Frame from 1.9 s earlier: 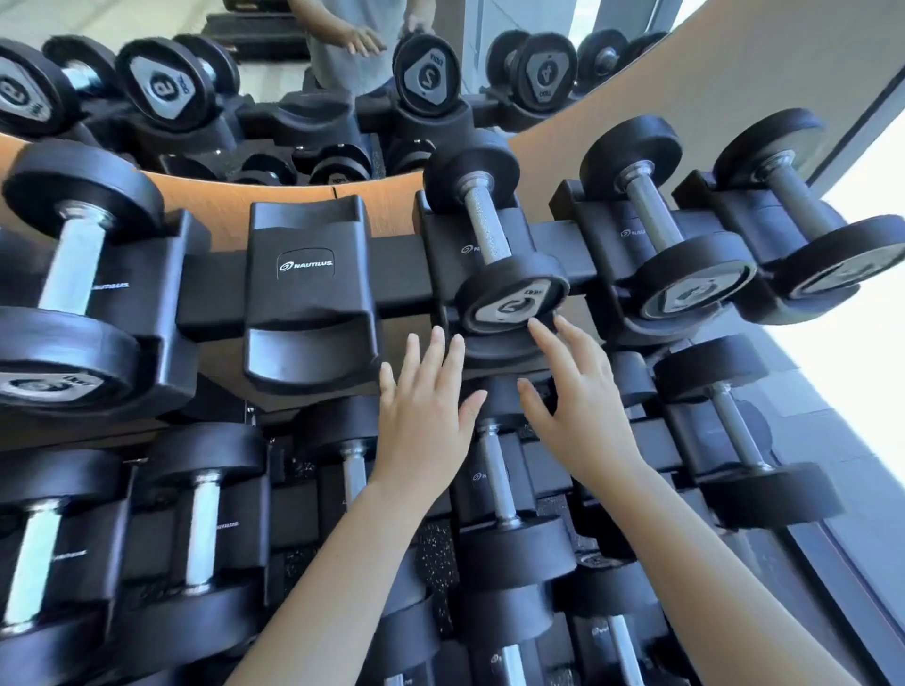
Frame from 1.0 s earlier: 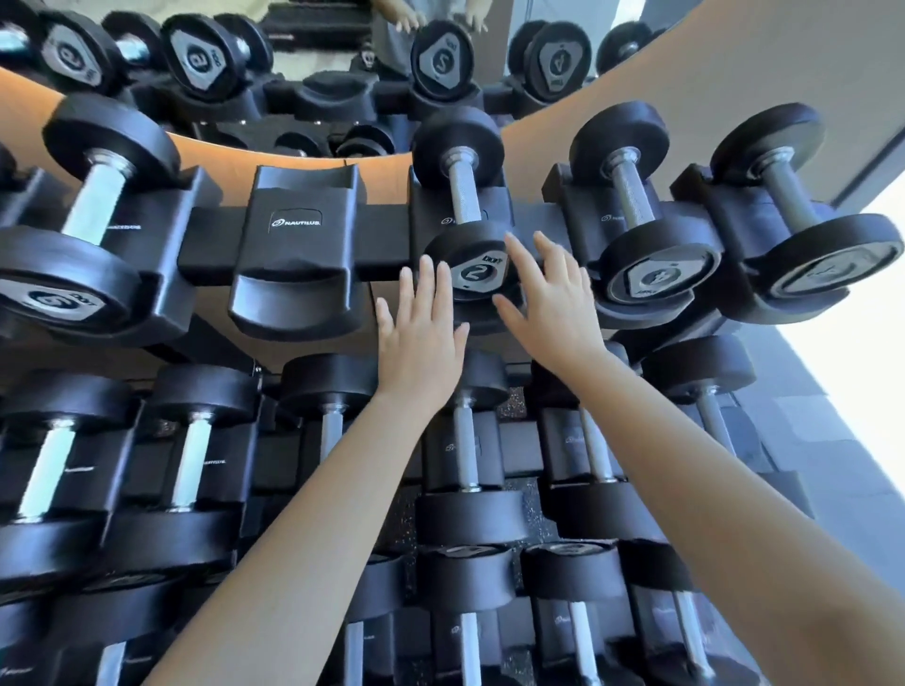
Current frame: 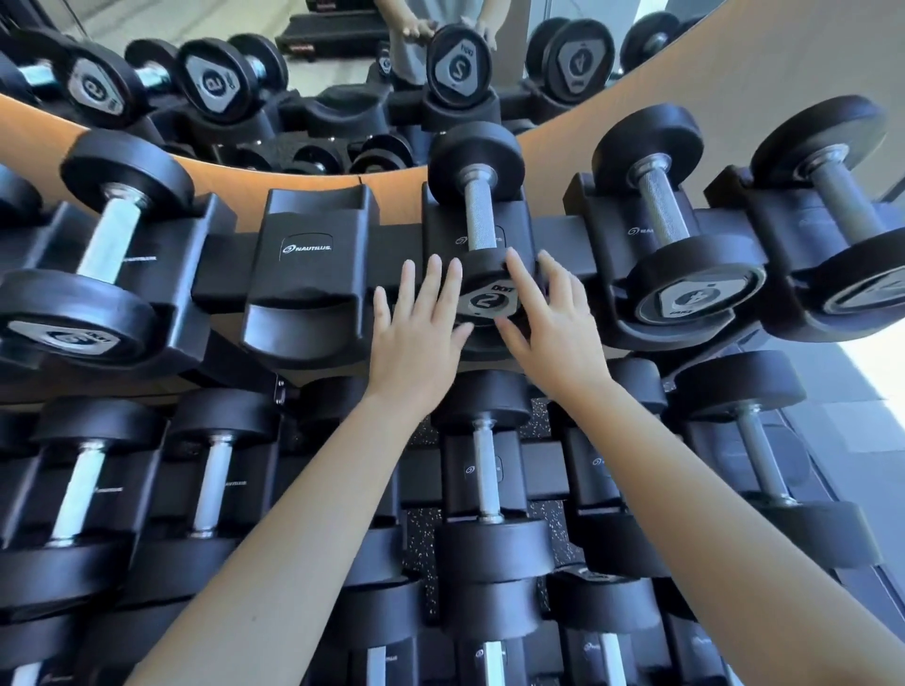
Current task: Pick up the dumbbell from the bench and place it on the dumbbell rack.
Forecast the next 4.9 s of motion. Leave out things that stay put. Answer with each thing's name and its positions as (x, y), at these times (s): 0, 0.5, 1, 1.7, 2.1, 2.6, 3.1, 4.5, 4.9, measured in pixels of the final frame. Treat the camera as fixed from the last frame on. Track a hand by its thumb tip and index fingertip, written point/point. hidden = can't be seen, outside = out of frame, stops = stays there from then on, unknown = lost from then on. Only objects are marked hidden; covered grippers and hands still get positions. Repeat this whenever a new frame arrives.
left hand: (465, 323)/(448, 263) (404, 514)/(375, 468) outside unknown
right hand: (502, 313)/(512, 258) (446, 491)/(441, 432) outside unknown

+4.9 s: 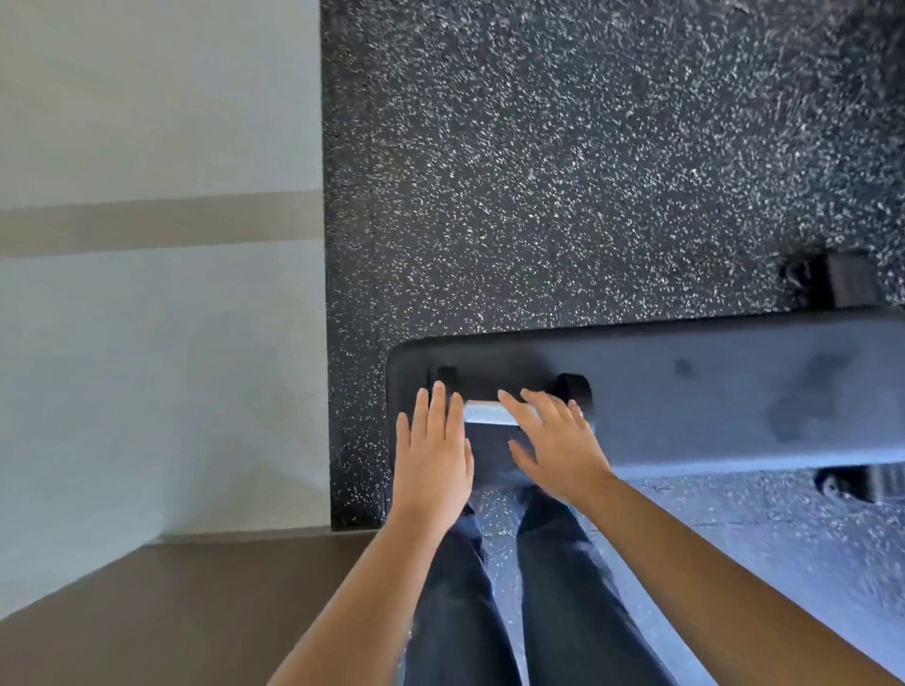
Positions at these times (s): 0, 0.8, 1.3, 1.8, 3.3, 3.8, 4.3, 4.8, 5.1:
small black dumbbell with chrome handle: (505, 413) (508, 414) (524, 434) (627, 515) hidden hidden hidden hidden hidden
left hand: (458, 463)/(449, 414) (454, 429)/(454, 382) (461, 417)/(463, 376) (543, 458)/(564, 385) unknown
right hand: (511, 433)/(503, 383) (482, 419)/(467, 385) (490, 434)/(476, 396) (576, 500)/(563, 435) unknown

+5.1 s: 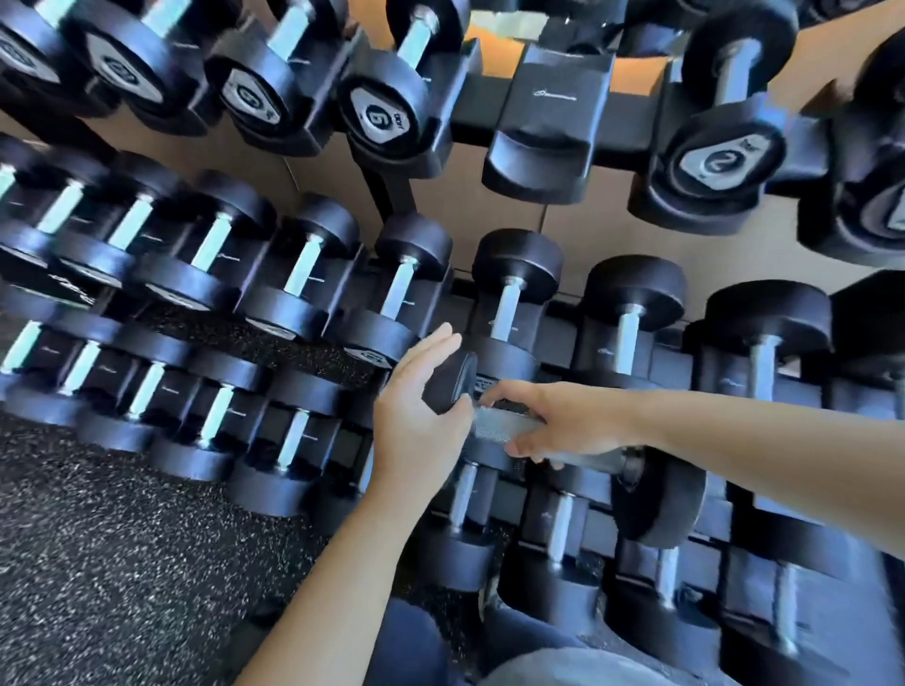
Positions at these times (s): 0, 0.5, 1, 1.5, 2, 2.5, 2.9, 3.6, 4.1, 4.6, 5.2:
small black dumbbell with chrome handle: (542, 438) (462, 367) (431, 321) (523, 276) (570, 162) (570, 93) (563, 86) (556, 69) stops
left hand: (461, 396)/(465, 331) (401, 318)/(413, 260) (417, 238)/(434, 191) (471, 234)/(476, 178) (517, 156)/(515, 105) (515, 110)/(518, 80) (511, 99)/(517, 72) (514, 101)/(521, 74) (514, 104)/(521, 78) (514, 102)/(522, 78) (515, 121)/(518, 91)
right hand: (503, 444)/(474, 405) (429, 368)/(422, 336) (412, 310)/(430, 287) (498, 250)/(518, 232) (551, 130)/(575, 121) (557, 69)/(584, 59) (549, 59)/(579, 52) (551, 66)/(569, 55) (555, 100)/(570, 72) (556, 99)/(569, 69) (555, 124)/(576, 99)

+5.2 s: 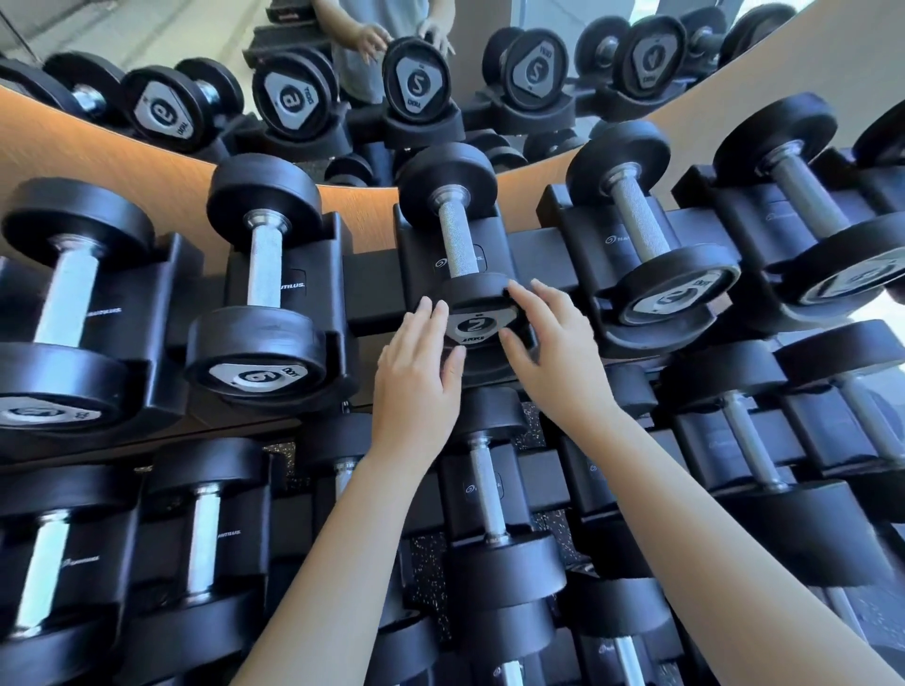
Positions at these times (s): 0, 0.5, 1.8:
left hand: (457, 345)/(440, 302) (512, 472)/(490, 425) outside
right hand: (504, 330)/(510, 287) (551, 438)/(549, 387) outside

